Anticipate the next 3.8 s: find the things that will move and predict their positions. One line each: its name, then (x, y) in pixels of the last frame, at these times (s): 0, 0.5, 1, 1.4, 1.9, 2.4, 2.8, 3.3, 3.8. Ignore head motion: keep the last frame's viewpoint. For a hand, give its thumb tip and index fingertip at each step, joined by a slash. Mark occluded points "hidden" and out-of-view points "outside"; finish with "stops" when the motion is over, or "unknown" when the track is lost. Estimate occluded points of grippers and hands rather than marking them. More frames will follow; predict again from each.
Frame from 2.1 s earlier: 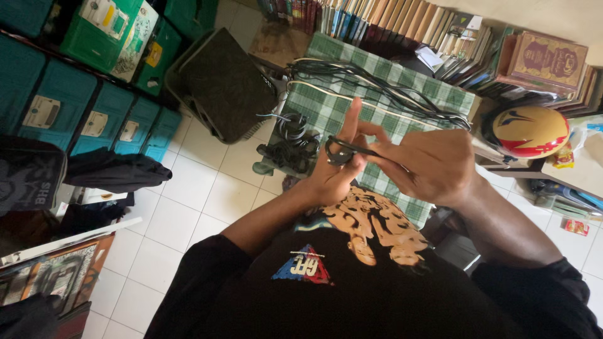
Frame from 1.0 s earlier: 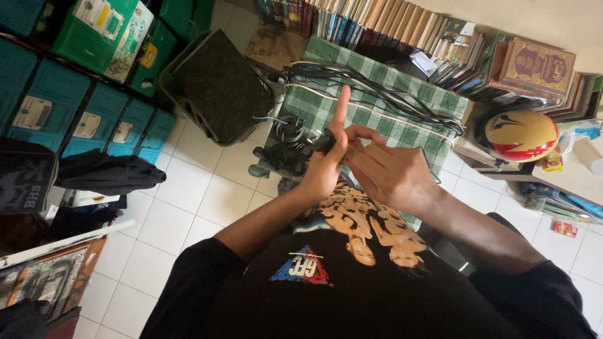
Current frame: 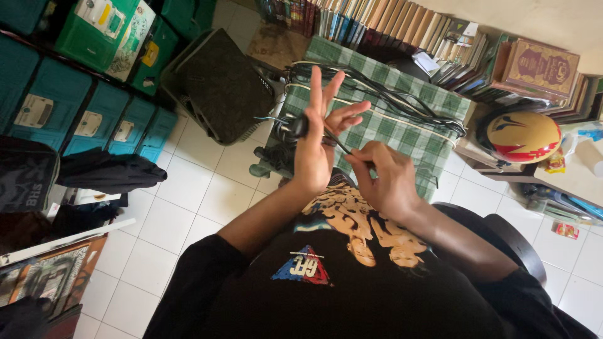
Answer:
black power cord with two-pin plug: (325, 135) (272, 109) (243, 100) (293, 117) (317, 126) (273, 109) (211, 98) (192, 95) (196, 95)
left hand: (306, 109)/(315, 67) (234, 84)/(271, 52) (213, 76)/(245, 51) (283, 80)/(322, 83) (300, 94)/(344, 85) (250, 79)/(288, 64) (176, 70)/(213, 45) (150, 72)/(185, 38) (150, 69)/(192, 38)
right hand: (348, 157)/(360, 154) (356, 153)/(369, 161) (384, 155)/(393, 166) (367, 169)/(354, 179) (357, 154)/(353, 168) (370, 169)/(365, 176) (390, 169)/(384, 176) (482, 139)/(480, 137) (590, 136)/(580, 140)

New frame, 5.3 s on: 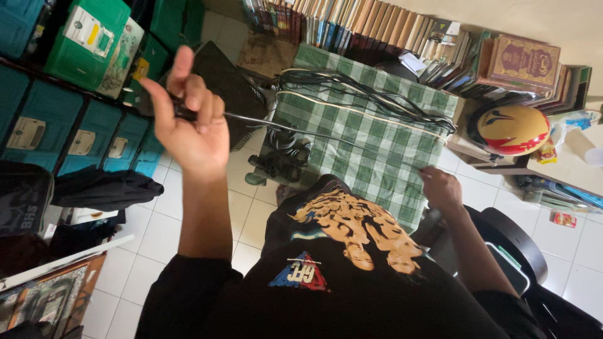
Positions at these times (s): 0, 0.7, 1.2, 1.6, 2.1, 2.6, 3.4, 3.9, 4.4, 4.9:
black power cord with two-pin plug: (187, 112) (313, 140) (333, 167) (344, 165) (347, 176) (336, 153) (340, 162) (342, 151) (339, 140) (334, 140)
left hand: (145, 85)/(191, 61) (299, 106)/(345, 110) (334, 142)/(364, 182) (364, 165)/(373, 196) (366, 193)/(339, 205) (344, 163)/(327, 166) (351, 172)/(332, 177) (348, 166)/(346, 168) (356, 147)/(371, 133) (352, 151)/(367, 121)
right hand: (424, 176)/(421, 171) (335, 165)/(334, 181) (346, 182)/(334, 181) (342, 186)/(333, 174) (364, 165)/(359, 159) (359, 167)/(355, 151) (351, 175)/(358, 175) (353, 172)/(358, 167) (357, 163)/(351, 177) (346, 169)/(347, 172)

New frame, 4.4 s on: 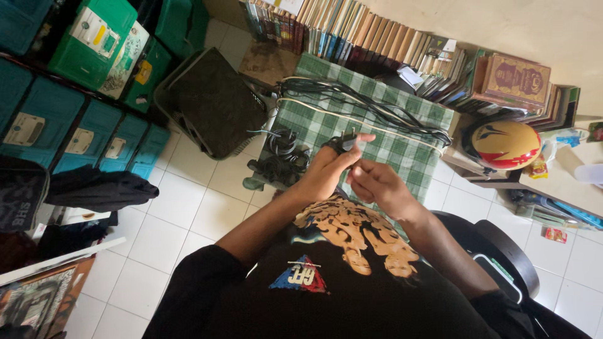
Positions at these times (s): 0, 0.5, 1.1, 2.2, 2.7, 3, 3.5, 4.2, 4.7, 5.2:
black power cord with two-pin plug: (339, 146) (335, 145) (335, 151) (323, 149) (334, 156) (350, 157) (356, 164) (351, 171) (340, 165) (297, 145)
left hand: (356, 153)/(371, 139) (353, 156)/(368, 128) (348, 154)/(370, 155) (327, 129)/(346, 125) (343, 139)/(356, 142) (362, 150)/(374, 149) (362, 150)/(378, 160) (359, 146)/(397, 151) (338, 135)/(368, 118) (296, 110)/(325, 99)
right hand: (357, 168)/(350, 182) (346, 174)/(347, 178) (346, 176)/(343, 158) (344, 179)/(350, 198) (352, 179)/(346, 165) (352, 178)/(349, 169) (353, 183)/(355, 165) (348, 185)/(357, 147) (346, 176)/(343, 171) (331, 179)/(335, 189)

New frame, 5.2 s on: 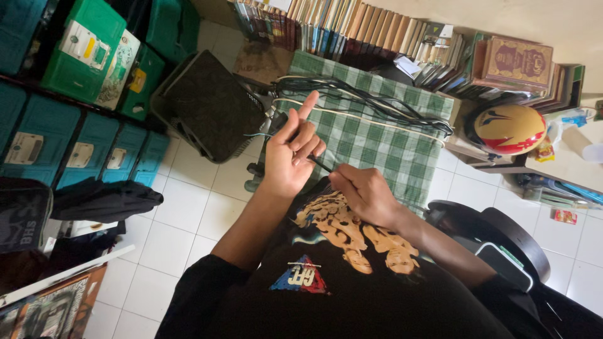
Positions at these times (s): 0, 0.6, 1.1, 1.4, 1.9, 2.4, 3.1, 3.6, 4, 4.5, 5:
black power cord with two-pin plug: (295, 146) (283, 136) (250, 129) (307, 150) (355, 163) (411, 182) (432, 204) (358, 189) (316, 160) (261, 120) (175, 113)
left hand: (290, 111)/(319, 97) (273, 100)/(309, 88) (237, 99)/(273, 88) (307, 119)/(342, 115) (346, 128)/(377, 114) (448, 182)/(481, 205) (451, 230)/(436, 218) (391, 218)/(394, 157) (310, 166)/(336, 115) (239, 94)/(286, 90) (137, 93)/(179, 97)
right hand: (332, 177)/(337, 187) (345, 177)/(340, 186) (367, 173)/(364, 178) (356, 192)/(354, 179) (377, 188)/(373, 204) (417, 203)/(400, 195) (462, 203)/(460, 195) (390, 205)/(378, 184) (336, 184)/(335, 175) (330, 176)/(325, 168) (355, 163)/(362, 167)

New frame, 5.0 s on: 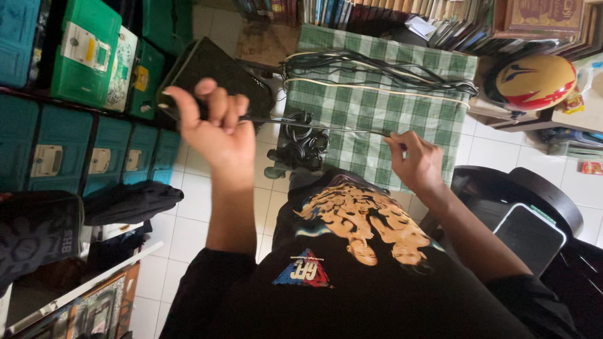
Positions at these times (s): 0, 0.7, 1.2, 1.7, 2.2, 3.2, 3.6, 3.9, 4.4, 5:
black power cord with two-pin plug: (204, 110) (206, 96) (200, 94) (319, 117) (300, 110) (318, 111) (333, 122) (379, 161) (344, 139) (342, 145)
left hand: (166, 95)/(207, 92) (167, 71)/(209, 72) (163, 70)/(206, 73) (307, 87)/(344, 118) (280, 78)/(322, 96) (306, 76)/(356, 66) (313, 92)/(373, 96) (393, 171)/(394, 190) (370, 152)/(353, 161) (371, 164)/(369, 154)
right hand: (388, 137)/(396, 140) (439, 136)/(447, 141) (447, 144)/(453, 151) (364, 147)/(356, 133) (352, 155)/(353, 170) (352, 153)/(352, 170) (349, 160)/(346, 172) (374, 123)/(362, 127) (378, 141)/(371, 136) (384, 142)/(382, 138)

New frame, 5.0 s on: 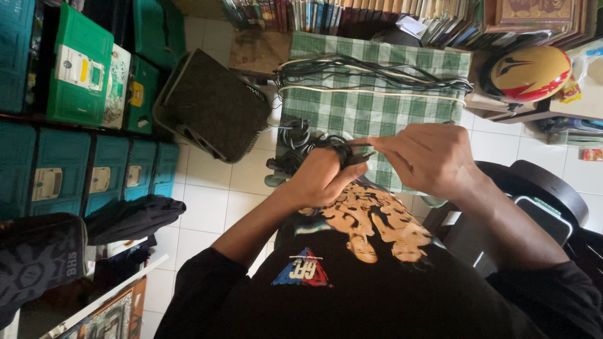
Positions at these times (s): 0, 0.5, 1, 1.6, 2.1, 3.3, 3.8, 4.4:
black power cord with two-pin plug: (338, 150) (350, 144) (345, 140) (331, 135) (315, 121) (354, 152) (357, 146) (369, 147)
left hand: (368, 167)/(365, 157) (366, 165)/(374, 134) (338, 122)/(366, 113) (331, 115)/(355, 106) (320, 126)/(341, 110) (361, 169)/(378, 166) (353, 135)/(391, 122) (359, 140)/(384, 144)
right hand: (379, 145)/(376, 141) (369, 154)/(364, 145) (363, 156)/(360, 148) (355, 155)/(369, 164) (351, 155)/(365, 153) (361, 175)/(364, 131) (366, 169)/(361, 139) (365, 170)/(367, 145)

